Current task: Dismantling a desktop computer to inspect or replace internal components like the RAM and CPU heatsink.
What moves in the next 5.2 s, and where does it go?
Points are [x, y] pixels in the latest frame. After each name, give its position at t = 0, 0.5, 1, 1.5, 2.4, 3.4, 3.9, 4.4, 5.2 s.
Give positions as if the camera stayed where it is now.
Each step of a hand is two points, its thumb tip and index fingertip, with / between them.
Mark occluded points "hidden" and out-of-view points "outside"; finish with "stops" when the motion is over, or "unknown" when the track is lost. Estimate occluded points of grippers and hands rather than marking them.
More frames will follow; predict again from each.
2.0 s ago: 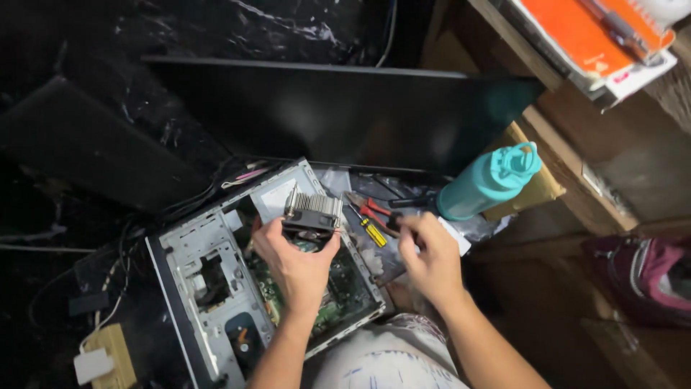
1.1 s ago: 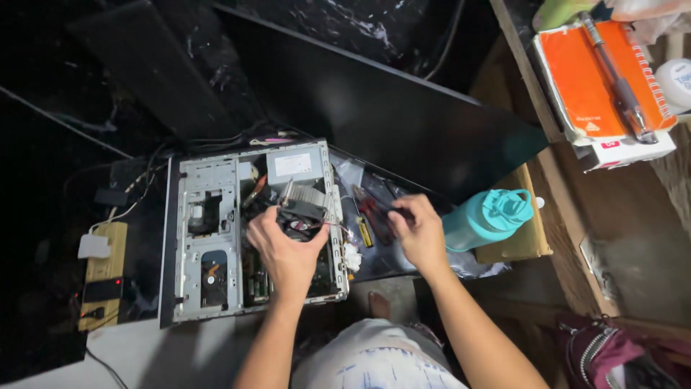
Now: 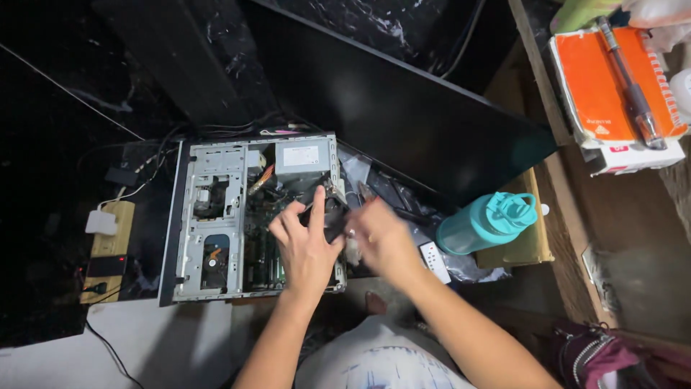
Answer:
CPU heatsink with fan: [323, 212] [314, 212] [313, 214] [314, 212] [320, 204] [323, 221] [337, 220] [328, 215] [317, 218]
small black brush: [343, 225] [344, 206] [317, 225] [333, 207] [352, 202] [373, 188] [355, 198] [347, 195] [346, 198]
left hand: [330, 237]/[321, 191] [328, 238]/[308, 204] [321, 246]/[306, 208] [320, 242]/[311, 217] [308, 236]/[326, 223] [322, 243]/[298, 211] [343, 250]/[311, 205] [328, 250]/[299, 205] [313, 255]/[297, 197]
right hand: [349, 232]/[350, 221] [346, 218]/[351, 214] [328, 225]/[330, 221] [338, 212]/[338, 211] [371, 221]/[359, 204] [379, 191]/[378, 181] [372, 214]/[360, 199] [371, 216]/[356, 197] [357, 207]/[353, 195]

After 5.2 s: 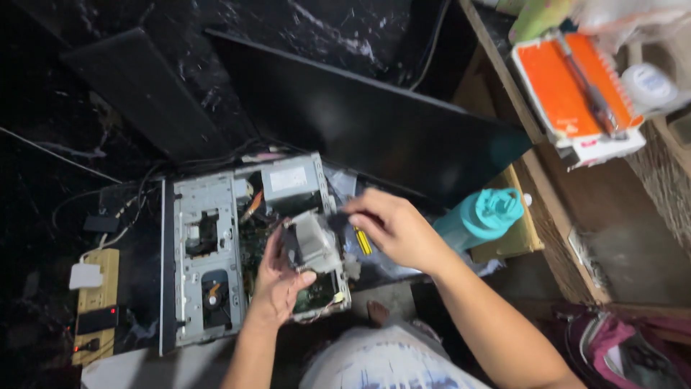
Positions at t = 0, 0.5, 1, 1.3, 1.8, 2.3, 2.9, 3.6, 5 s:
small black brush: [341, 220] [318, 256] [340, 207] [339, 211] [333, 211] [352, 205] [354, 209] [355, 259] [336, 272]
left hand: [313, 280]/[289, 223] [301, 272]/[287, 218] [301, 266]/[284, 213] [305, 263]/[283, 211] [314, 260]/[288, 213] [317, 263]/[292, 217] [318, 265]/[294, 219] [290, 243]/[319, 230] [301, 250]/[336, 235]
right hand: [353, 227]/[347, 216] [333, 243]/[324, 241] [355, 226]/[339, 208] [340, 224]/[341, 210] [339, 214]/[344, 207] [354, 209]/[355, 200] [357, 216]/[360, 207] [371, 249]/[369, 250] [354, 269]/[356, 266]

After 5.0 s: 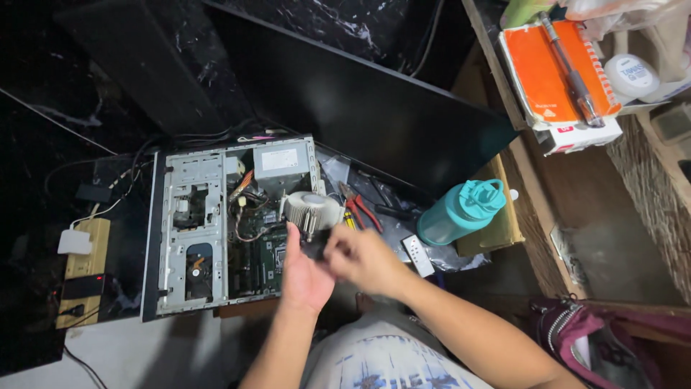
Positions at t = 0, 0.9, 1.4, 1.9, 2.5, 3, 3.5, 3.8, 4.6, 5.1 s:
CPU heatsink with fan: [312, 216] [303, 215] [314, 221] [324, 225] [325, 223] [314, 219] [301, 202] [286, 197] [271, 200] [272, 197]
small black brush: [320, 249] [391, 206] [342, 229] [346, 245] [339, 222] [350, 211] [315, 212] [318, 215] [296, 202] [335, 202]
left hand: [288, 227]/[324, 215] [275, 225]/[310, 213] [282, 225]/[315, 210] [287, 234]/[315, 221] [307, 229]/[320, 212] [322, 229]/[288, 204] [302, 215]/[275, 189] [270, 200]/[282, 201] [242, 197]/[286, 213] [241, 193]/[290, 207]
right hand: [337, 247]/[340, 245] [391, 210]/[398, 200] [362, 251]/[357, 237] [364, 256]/[362, 248] [356, 236]/[352, 228] [358, 225]/[357, 215] [325, 238]/[320, 220] [321, 237]/[323, 225] [303, 223]/[306, 216] [344, 219]/[350, 203]

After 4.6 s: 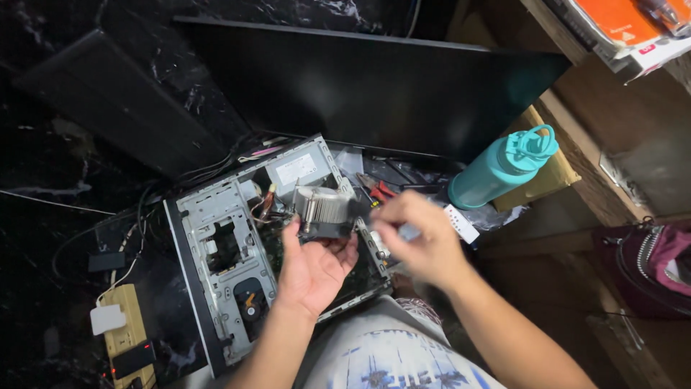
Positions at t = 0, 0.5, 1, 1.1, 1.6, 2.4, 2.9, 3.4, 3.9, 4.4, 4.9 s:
CPU heatsink with fan: [323, 212] [329, 209] [355, 197] [361, 200] [380, 216] [394, 217] [399, 217] [401, 215] [391, 222] [338, 224] [328, 216]
small black brush: [364, 209] [400, 196] [432, 198] [438, 201] [449, 199] [442, 200] [451, 198] [452, 196] [435, 201] [387, 248] [382, 255]
left hand: [294, 217]/[341, 221] [296, 215]/[349, 214] [324, 217]/[393, 200] [329, 218]/[400, 202] [373, 225]/[423, 218] [372, 219]/[431, 220] [362, 219]/[406, 205] [362, 220]/[398, 203] [354, 220]/[392, 200] [314, 223]/[343, 199] [291, 205]/[325, 193]
right hand: [378, 228]/[381, 220] [415, 210]/[417, 192] [445, 204]/[443, 189] [451, 205]/[448, 189] [461, 210]/[462, 188] [455, 208]/[453, 194] [463, 208]/[462, 195] [470, 198]/[464, 184] [440, 202]/[434, 196] [398, 223]/[389, 220] [387, 239]/[382, 236]

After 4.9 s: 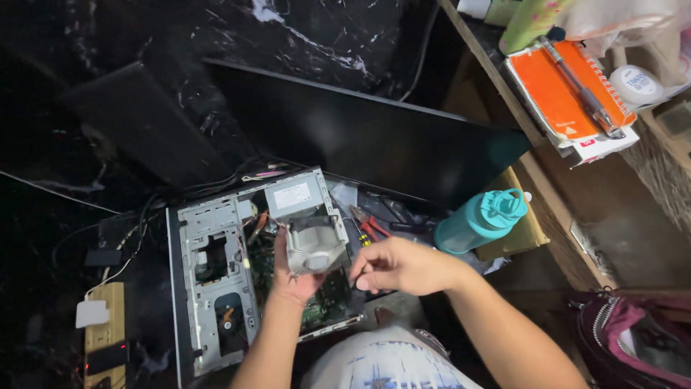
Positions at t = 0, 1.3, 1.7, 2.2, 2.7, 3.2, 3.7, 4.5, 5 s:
CPU heatsink with fan: [314, 245] [314, 251] [325, 255] [331, 252] [334, 256] [338, 253] [339, 249] [340, 244] [340, 238]
small black brush: [355, 292] [342, 247] [351, 249] [356, 232] [361, 233] [372, 223] [346, 263] [369, 244] [361, 253]
left hand: [281, 230]/[314, 223] [300, 224]/[316, 227] [306, 230]/[328, 240] [302, 230]/[332, 240] [302, 236]/[334, 244] [305, 238]/[341, 244] [317, 241]/[334, 237] [328, 251]/[323, 238] [334, 249]/[321, 242]
right hand: [362, 277]/[358, 274] [346, 239]/[350, 234] [355, 235]/[357, 230] [365, 244]/[365, 227] [374, 249]/[367, 231] [376, 239]/[376, 223] [359, 275]/[361, 258] [369, 260]/[379, 246] [369, 265]/[378, 254]

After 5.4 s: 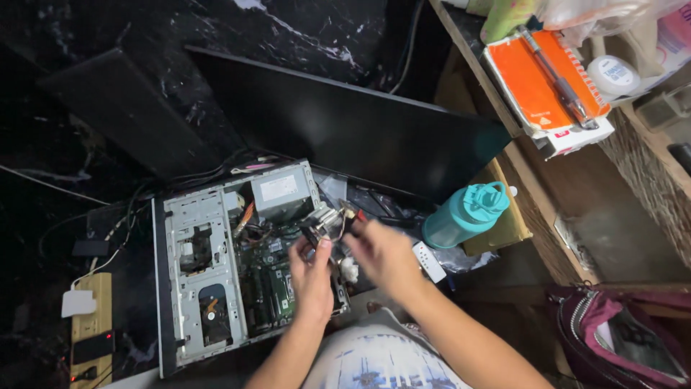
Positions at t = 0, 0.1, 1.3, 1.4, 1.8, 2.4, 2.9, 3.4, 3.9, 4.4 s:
CPU heatsink with fan: [324, 228] [324, 228] [347, 245] [354, 252] [346, 259] [311, 255] [283, 247] [268, 246] [280, 249] [313, 259]
small black brush: [354, 227] [332, 248] [375, 259] [386, 261] [381, 281] [324, 281] [280, 265] [272, 256] [318, 232] [351, 249]
left hand: [323, 244]/[311, 235] [324, 245]/[310, 235] [344, 261]/[333, 254] [345, 263]/[335, 256] [318, 266]/[345, 250] [280, 258]/[318, 243] [253, 249]/[288, 238] [237, 247]/[273, 237] [252, 249]/[291, 239] [285, 260]/[325, 241]
right hand: [342, 250]/[347, 236] [340, 252]/[343, 239] [383, 277]/[387, 259] [389, 271]/[392, 255] [394, 280]/[396, 262] [339, 293]/[337, 275] [285, 283]/[287, 266] [275, 281]/[278, 263] [327, 248]/[331, 233] [364, 256]/[361, 242]

